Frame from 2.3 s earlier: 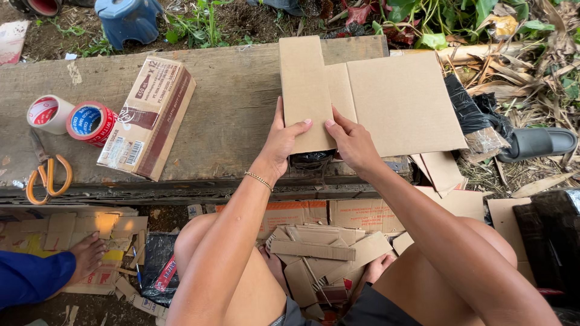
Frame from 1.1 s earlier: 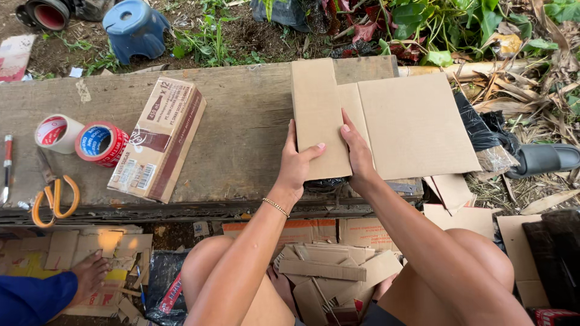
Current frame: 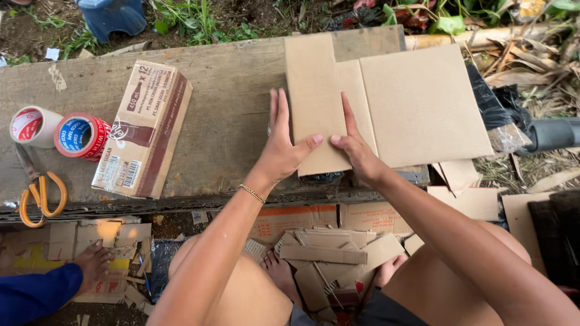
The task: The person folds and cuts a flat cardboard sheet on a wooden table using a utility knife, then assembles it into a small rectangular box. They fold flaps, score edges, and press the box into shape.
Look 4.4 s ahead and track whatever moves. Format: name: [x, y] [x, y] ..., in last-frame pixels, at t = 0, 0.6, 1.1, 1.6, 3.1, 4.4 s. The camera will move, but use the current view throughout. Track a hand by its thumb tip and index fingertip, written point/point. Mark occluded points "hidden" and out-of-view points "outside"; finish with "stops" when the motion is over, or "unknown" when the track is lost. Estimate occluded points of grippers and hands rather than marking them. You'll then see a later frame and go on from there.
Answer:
plain brown cardboard sheet: [377, 110] [382, 107] [392, 109] [395, 116] [373, 103] [361, 108]
black plastic-wrapped package: [324, 177] [324, 177] [324, 177] [324, 177] [324, 177] [301, 164]
left hand: [322, 135]/[280, 87] [356, 194]/[357, 136] [338, 208]/[358, 150] [327, 151]/[337, 94] [300, 129]/[283, 106] [320, 176]/[267, 128]
right hand: [337, 141]/[343, 97] [352, 140]/[342, 120] [344, 197]/[349, 154] [346, 170]/[352, 137] [337, 119]/[335, 135] [324, 113]/[314, 124]

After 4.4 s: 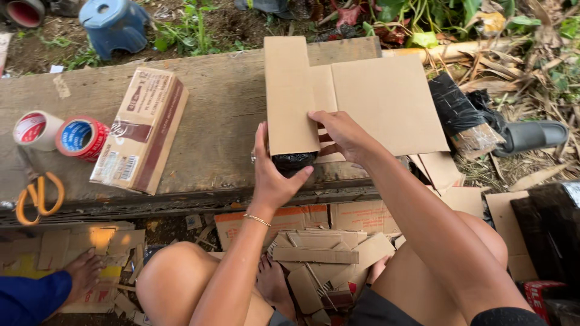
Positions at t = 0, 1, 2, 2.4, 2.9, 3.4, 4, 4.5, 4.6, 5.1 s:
plain brown cardboard sheet: [346, 105] [339, 102] [353, 106] [359, 109] [362, 114] stops
utility knife blade: hidden hidden [441, 113] [452, 120] [430, 123] [405, 131] [376, 141] stops
black plastic-wrapped package: [294, 161] [301, 165] [302, 161] [305, 162] [312, 172] [315, 176] [310, 173] stops
left hand: [310, 168]/[260, 124] [319, 154]/[285, 139] [319, 156]/[286, 136] [322, 156]/[290, 135] [331, 166]/[296, 145] [333, 168]/[298, 149] [278, 166]/[262, 129] [287, 134]/[275, 106] [286, 133]/[276, 105] [298, 136]/[291, 93]
right hand: [313, 112]/[304, 124] [310, 121]/[306, 131] [443, 133]/[443, 129] [449, 132]/[445, 136] [439, 130]/[442, 131] [341, 111]/[346, 94] [320, 122]/[323, 96] [320, 117]/[318, 96] [320, 119]/[319, 98] [324, 119]/[323, 99]

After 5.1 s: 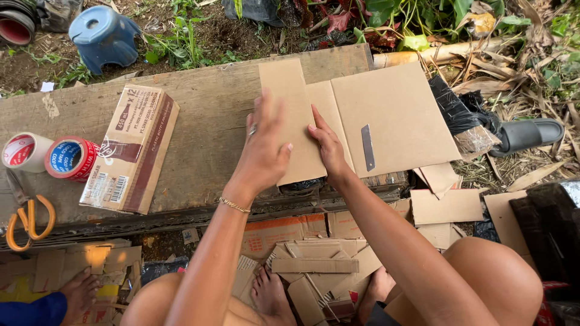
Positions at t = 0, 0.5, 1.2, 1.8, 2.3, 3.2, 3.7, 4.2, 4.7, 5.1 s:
left hand: [288, 147]/[278, 105] [316, 165]/[306, 106] [314, 147]/[310, 106] [317, 147]/[317, 109] [315, 146]/[317, 109] [316, 148]/[311, 105] [313, 151]/[310, 107] [318, 146]/[317, 140] [319, 150]/[319, 135] [319, 151]/[318, 143]
right hand: [313, 129]/[312, 108] [313, 128]/[309, 105] [337, 123]/[310, 111] [309, 190]/[324, 154] [350, 171]/[321, 154] [328, 190]/[330, 172] [320, 152]/[318, 148] [308, 159]/[316, 145] [340, 101]/[312, 116] [330, 67]/[298, 68]

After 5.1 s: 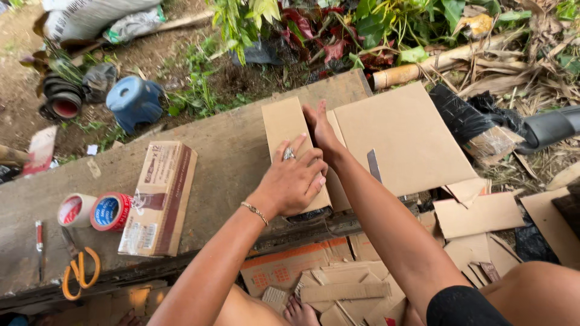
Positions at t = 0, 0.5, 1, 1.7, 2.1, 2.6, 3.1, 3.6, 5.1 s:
utility knife blade: [373, 165] [373, 165] [373, 165] [375, 178] [376, 187] [314, 117] [308, 116] [309, 116] [329, 200]
right hand: [324, 100]/[297, 103] [348, 181]/[325, 162] [347, 213]/[341, 202] [389, 212]/[375, 184] [387, 193]/[384, 185] [320, 125]/[317, 115] [316, 118]/[311, 115] [311, 120]/[305, 119] [342, 222]/[332, 202]

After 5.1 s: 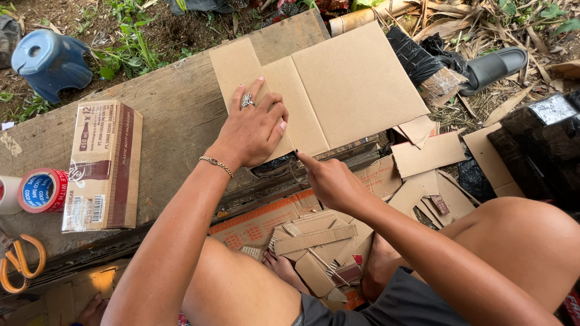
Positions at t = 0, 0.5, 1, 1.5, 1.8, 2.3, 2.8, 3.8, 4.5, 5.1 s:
plain brown cardboard sheet: [316, 98] [319, 95] [324, 92] [326, 89] [324, 89] [327, 87] [328, 87] [326, 91] [320, 96] [322, 97]
utility knife blade: [296, 154] [308, 188] [301, 98] [268, 69] [265, 70] [264, 72] [263, 76] [270, 87] [290, 137] [310, 180]
right hand: [311, 172]/[299, 154] [321, 203]/[311, 187] [307, 103]/[304, 85] [277, 70]/[268, 62] [276, 72]/[267, 62] [273, 74]/[267, 60] [275, 81]/[269, 70] [281, 96]/[274, 86] [302, 150]/[296, 143] [323, 195]/[315, 180]

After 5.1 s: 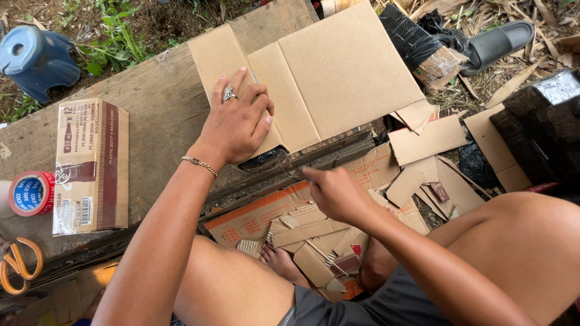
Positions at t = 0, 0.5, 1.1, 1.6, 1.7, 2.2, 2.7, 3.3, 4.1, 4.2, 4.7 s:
plain brown cardboard sheet: [305, 84] [302, 87] [304, 81] [305, 85] [301, 87] [303, 92] [296, 83] [287, 74] [310, 76] [311, 79] [307, 77]
utility knife blade: [302, 170] [330, 225] [327, 109] [349, 93] [353, 90] stops
left hand: [267, 119]/[268, 113] [265, 123]/[266, 116] [266, 118]/[266, 111] [271, 122]/[269, 112] [274, 122]/[271, 108] [237, 107]/[211, 78] [212, 109]/[209, 87] [212, 109]/[202, 81] [224, 117]/[216, 87] [223, 114]/[215, 85] [216, 116]/[208, 86]
right hand: [313, 185]/[304, 170] [339, 220]/[336, 218] [337, 119]/[335, 114] [318, 86]/[330, 57] [295, 63]/[300, 37] [268, 84]/[259, 66] [256, 91]/[251, 68] [260, 78]/[250, 63] [264, 99]/[263, 92] [267, 99]/[263, 91] [261, 114]/[263, 91]

